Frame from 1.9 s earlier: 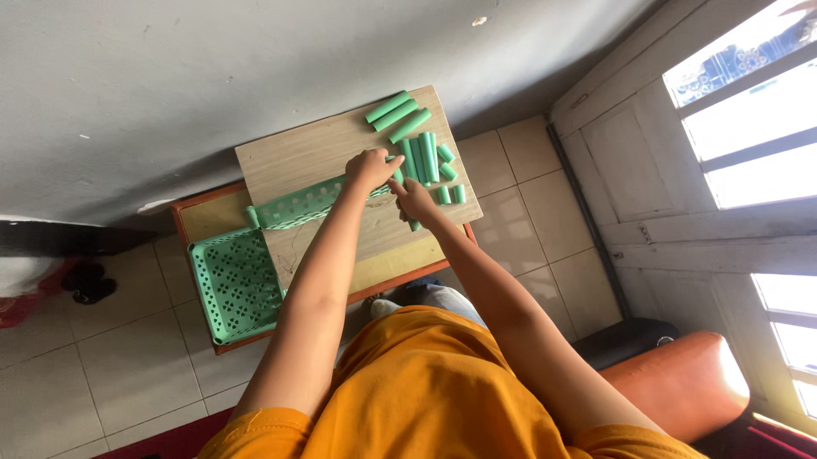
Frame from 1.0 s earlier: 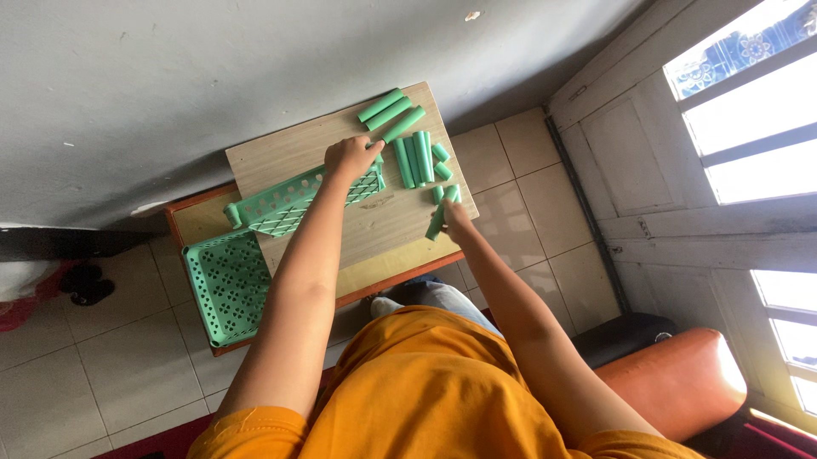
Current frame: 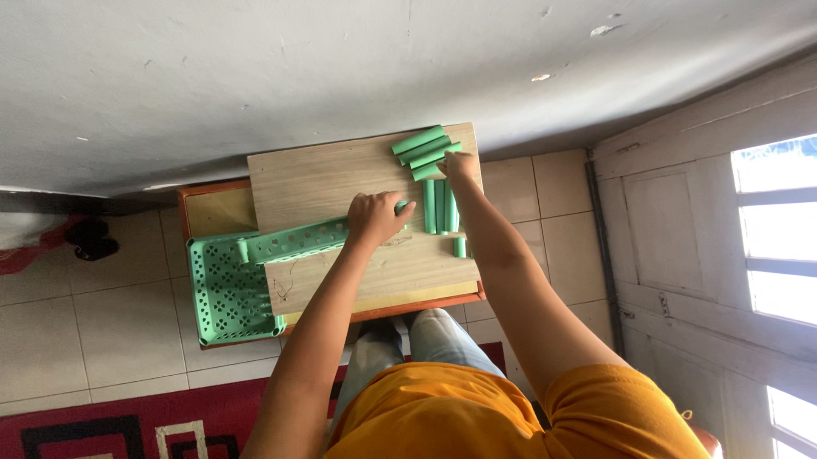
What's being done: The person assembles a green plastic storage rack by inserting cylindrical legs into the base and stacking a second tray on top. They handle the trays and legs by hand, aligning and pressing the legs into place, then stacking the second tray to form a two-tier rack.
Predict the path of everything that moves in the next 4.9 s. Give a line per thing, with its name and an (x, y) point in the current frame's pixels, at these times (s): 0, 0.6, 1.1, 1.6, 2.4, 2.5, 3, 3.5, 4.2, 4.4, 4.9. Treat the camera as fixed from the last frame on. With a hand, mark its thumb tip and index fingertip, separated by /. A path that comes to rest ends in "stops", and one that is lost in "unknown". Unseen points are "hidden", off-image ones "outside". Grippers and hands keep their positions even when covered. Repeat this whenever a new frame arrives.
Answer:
green perforated plastic tray: (319, 238) (338, 240) (363, 253) (360, 245) (351, 235) (351, 238) (350, 239) (355, 225) stops
left hand: (413, 205)/(393, 212) (427, 258)/(412, 249) (289, 257)/(274, 246) (282, 269)/(271, 249) (248, 246)/(266, 227) (256, 248)/(275, 232) (296, 266)/(299, 256) (313, 254)/(297, 243) (363, 256)/(324, 227) stops
right hand: (442, 144)/(443, 151) (424, 217)/(415, 231) (428, 263)/(428, 244) (440, 243)/(428, 239) (440, 232)/(434, 220) (437, 239)/(429, 224) (414, 253)/(412, 235) (417, 239)/(416, 226) (426, 165)/(421, 165) (422, 169)/(418, 164) (415, 168)/(413, 155)

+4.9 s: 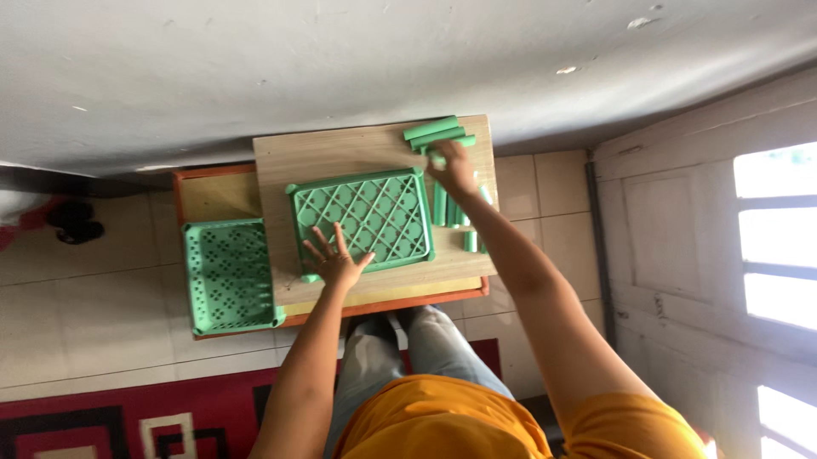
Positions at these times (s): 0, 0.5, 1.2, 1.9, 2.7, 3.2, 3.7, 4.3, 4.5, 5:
long green plastic tube leg: (437, 158) (454, 247) (439, 260) (429, 259) stops
long green plastic tube leg: (453, 143) (453, 143) (453, 143) (453, 143) (453, 143) (445, 145) (435, 137) (426, 158) (425, 156) (420, 165)
left hand: (373, 254)/(335, 222) (398, 260)/(394, 226) (386, 266)/(405, 234) (388, 271)/(405, 236) (414, 226)/(406, 184) (416, 229)/(400, 179) stops
right hand: (428, 160)/(427, 147) (467, 234)/(475, 234) (437, 248)/(453, 244) (435, 249)/(438, 248) (449, 166)/(447, 153) (438, 154)/(432, 143) (434, 138)/(440, 133) (421, 165)/(428, 159) (419, 166)/(425, 162) (438, 132)/(440, 129)

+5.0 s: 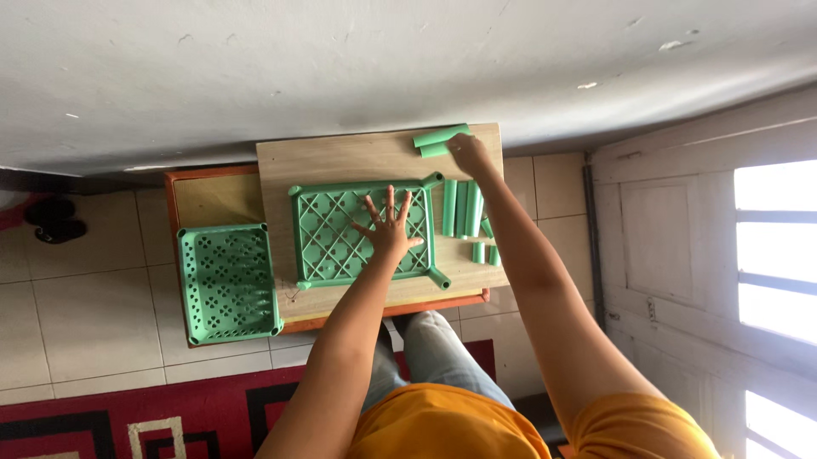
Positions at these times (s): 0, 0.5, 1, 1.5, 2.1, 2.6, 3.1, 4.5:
long green plastic tube leg: (442, 148) (437, 140) (412, 138) (299, 181) (297, 185) (298, 192) (287, 191) (287, 191)
left hand: (424, 244)/(408, 192) (422, 244)/(406, 192) (324, 221)/(317, 214) (331, 259)/(309, 235) (332, 267)/(315, 237) (334, 265)/(317, 236) (329, 257)/(303, 225) (398, 209)/(394, 177)
right hand: (446, 144)/(447, 141) (436, 145)/(432, 137) (413, 129)/(415, 119) (292, 169)/(303, 163) (288, 181)/(295, 176) (287, 186)/(294, 183) (294, 188)/(304, 163) (449, 146)/(452, 141)

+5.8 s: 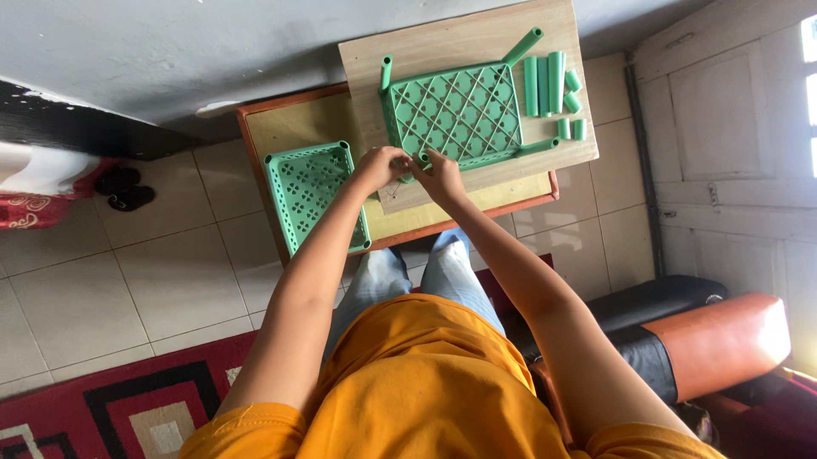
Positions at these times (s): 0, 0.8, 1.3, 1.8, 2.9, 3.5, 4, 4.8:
green perforated plastic tray: (314, 198) (314, 198) (314, 198) (314, 198) (320, 198) (321, 198) (282, 165) (458, 85)
left hand: (408, 170)/(408, 161) (409, 176)/(413, 166) (411, 176)/(412, 167) (390, 176)/(387, 156) (278, 208)/(267, 196) (282, 209)/(274, 203) (227, 180)/(219, 176) (331, 89)/(339, 88)
right hand: (410, 164)/(421, 163) (409, 174)/(410, 164) (409, 175)/(413, 164) (430, 182)/(432, 180) (352, 184)/(360, 161) (357, 192)/(361, 184) (338, 145)/(338, 148) (531, 91)/(557, 66)

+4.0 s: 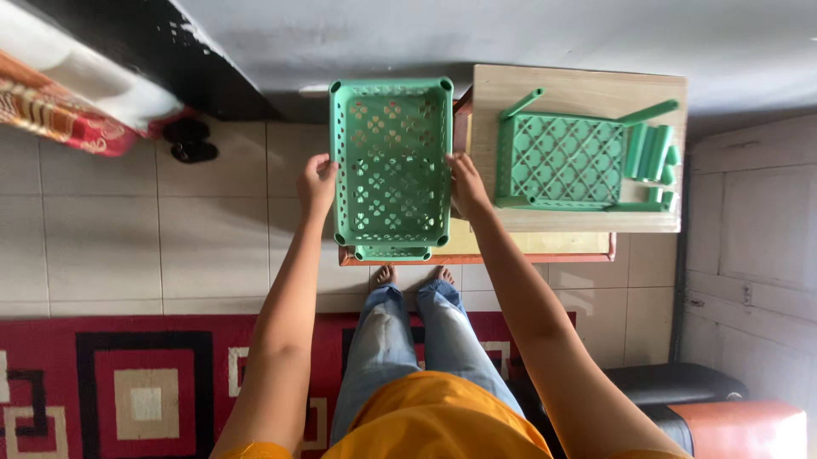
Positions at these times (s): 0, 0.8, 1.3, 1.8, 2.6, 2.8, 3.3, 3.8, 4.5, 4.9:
green perforated plastic tray: (391, 163) (653, 140) (741, 129) (679, 138) (623, 135) (626, 134) (599, 144) (597, 140) (620, 137) (609, 141)
left hand: (335, 163)/(328, 157) (498, 107)/(497, 108) (676, 45)/(632, 67) (606, 130)/(543, 115) (582, 132)/(552, 118) (578, 132)/(548, 117) (617, 82)/(598, 56) (678, 100)/(658, 97) (697, 127)/(694, 116) (677, 209)/(681, 199)
right hand: (452, 158)/(449, 162) (717, 158)/(738, 141) (697, 192)/(728, 179) (668, 204)/(672, 193) (668, 172)/(688, 152) (702, 118)/(706, 112) (666, 117)/(659, 120) (663, 115)/(650, 122) (671, 181)/(654, 179) (636, 207)/(641, 202)

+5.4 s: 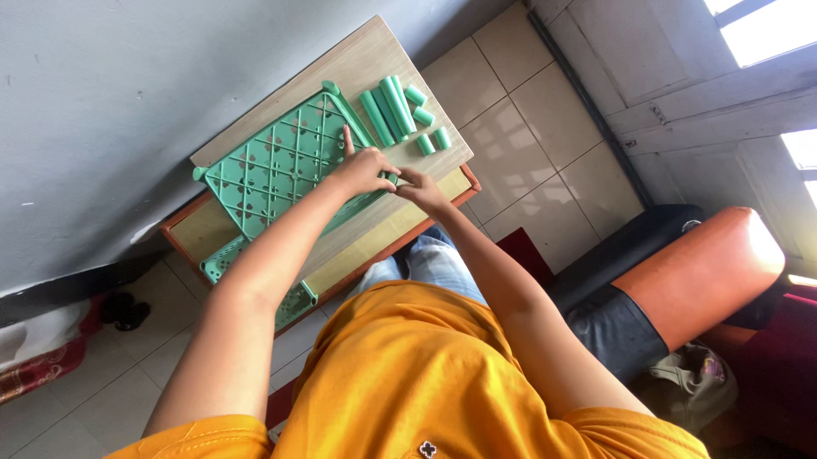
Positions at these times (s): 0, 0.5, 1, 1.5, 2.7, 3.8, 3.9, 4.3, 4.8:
left hand: (393, 193)/(395, 175) (393, 203)/(395, 154) (226, 199)/(225, 197) (269, 255)/(276, 252) (271, 246)/(286, 242) (285, 240)/(289, 236) (284, 238)/(291, 239) (287, 234)/(294, 235) (272, 239)/(291, 225)
right hand: (397, 188)/(392, 171) (400, 174)/(393, 171) (333, 149)/(332, 139) (261, 277)/(255, 270) (272, 271)/(258, 264) (281, 256)/(271, 251) (279, 257)/(270, 252) (279, 256)/(271, 251) (287, 252)/(273, 247)

